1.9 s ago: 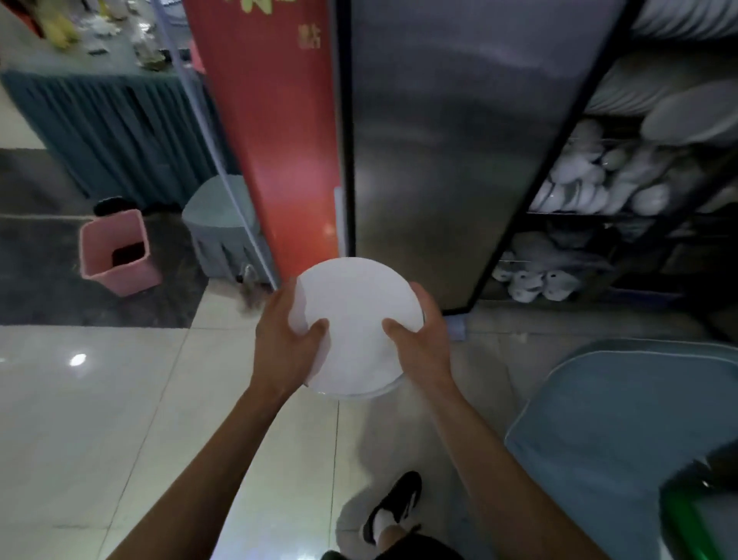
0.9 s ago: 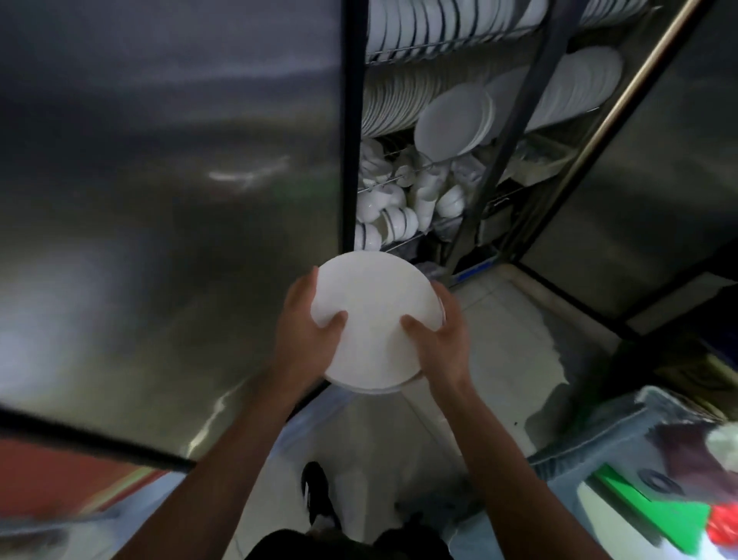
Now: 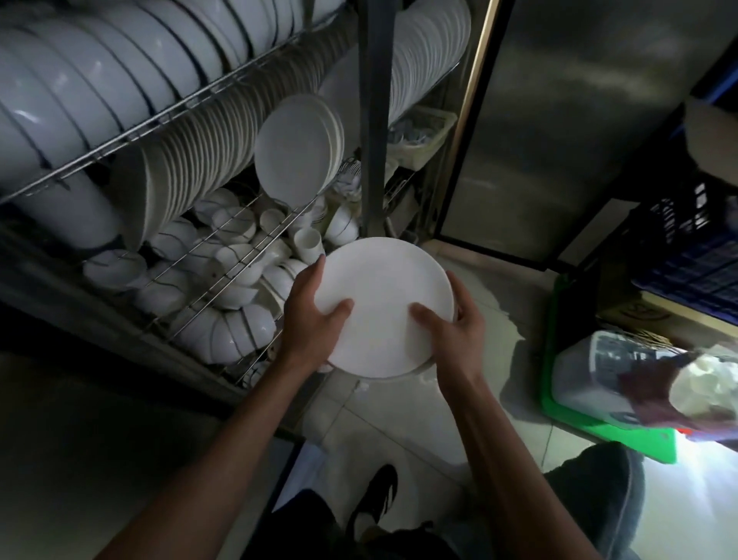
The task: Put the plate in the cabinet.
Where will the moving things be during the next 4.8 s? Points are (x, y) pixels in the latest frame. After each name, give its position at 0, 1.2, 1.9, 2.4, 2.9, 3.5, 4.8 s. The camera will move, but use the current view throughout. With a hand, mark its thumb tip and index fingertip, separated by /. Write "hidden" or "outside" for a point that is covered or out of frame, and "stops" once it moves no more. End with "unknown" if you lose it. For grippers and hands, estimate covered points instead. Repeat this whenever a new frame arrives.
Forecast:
stack of white plates: (382, 307) (287, 206) (282, 199) (281, 182) (275, 183) (273, 193) (262, 192)
left hand: (349, 302)/(323, 257) (250, 192)/(215, 163) (254, 179)/(228, 169) (296, 174)/(273, 163) (292, 179)/(267, 165) (290, 186)/(265, 173) (289, 195)/(273, 184)
right hand: (412, 306)/(438, 270) (299, 164)/(311, 134) (292, 152)/(294, 114) (301, 137)/(293, 92) (291, 137)/(277, 95) (290, 148)/(283, 108) (290, 153)/(282, 121)

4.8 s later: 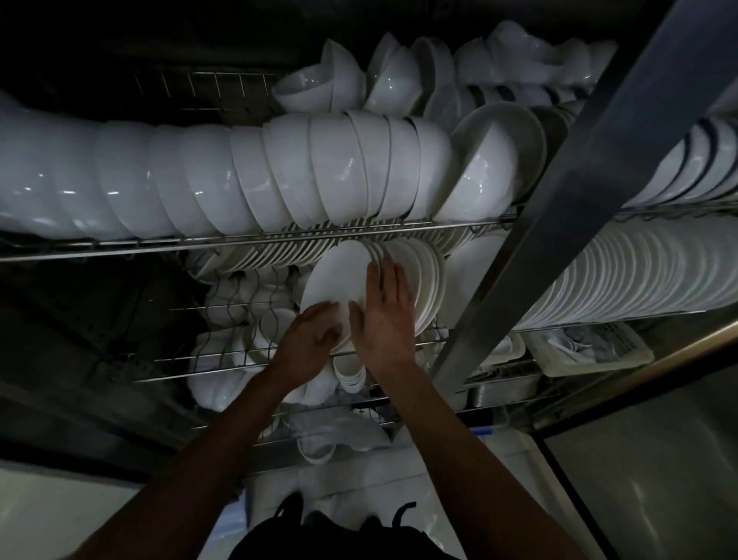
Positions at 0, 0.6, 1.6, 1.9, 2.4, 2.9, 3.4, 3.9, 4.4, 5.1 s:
left hand: (334, 330)/(334, 306) (280, 352)/(279, 327) outside outside unknown
right hand: (355, 300)/(376, 265) (307, 333)/(295, 314) outside outside outside unknown

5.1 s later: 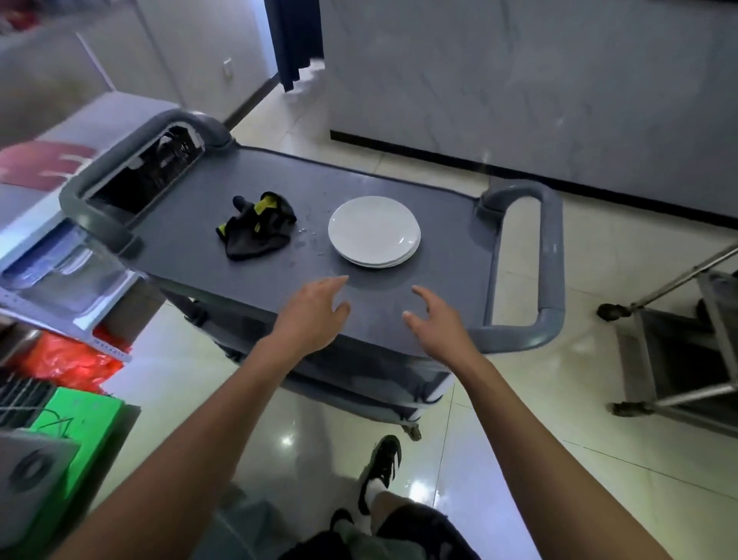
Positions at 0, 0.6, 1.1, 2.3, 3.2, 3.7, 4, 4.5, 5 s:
stack of white plates: (374, 231) (375, 229) (375, 240) (428, 232) (697, 522) outside outside hidden hidden
left hand: (347, 300)/(343, 271) (345, 231)/(333, 219) (352, 221)/(348, 207) (413, 215)/(420, 188) (681, 486)/(729, 438) outside outside unknown
right hand: (405, 311)/(414, 286) (405, 250)/(417, 230) (395, 240)/(415, 223) (432, 226)/(481, 216) outside outside unknown

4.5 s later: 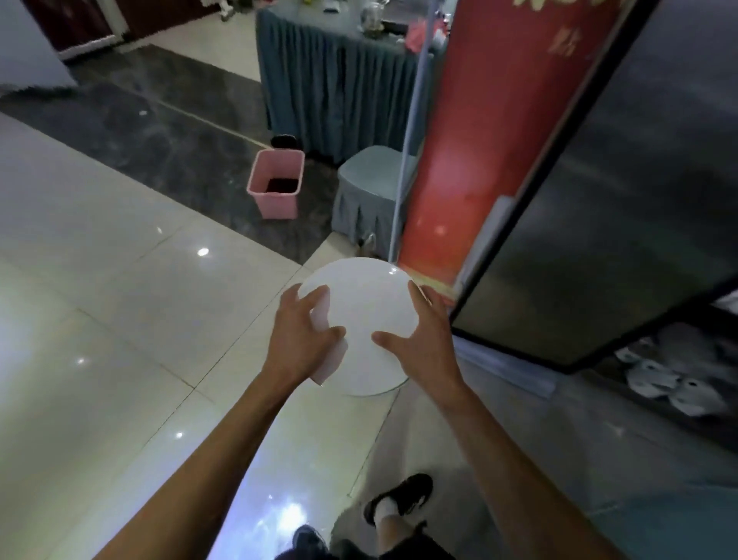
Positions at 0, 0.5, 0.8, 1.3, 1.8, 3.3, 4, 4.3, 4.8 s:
stack of white plates: (360, 326) (555, 276) (650, 298) outside outside outside outside outside outside
left hand: (344, 322)/(324, 287) (537, 271)/(530, 231) (631, 287)/(635, 250) (736, 288)/outside outside outside outside outside outside
right hand: (373, 332)/(411, 283) (575, 287)/(623, 258) (675, 311)/(734, 296) outside outside outside outside outside outside

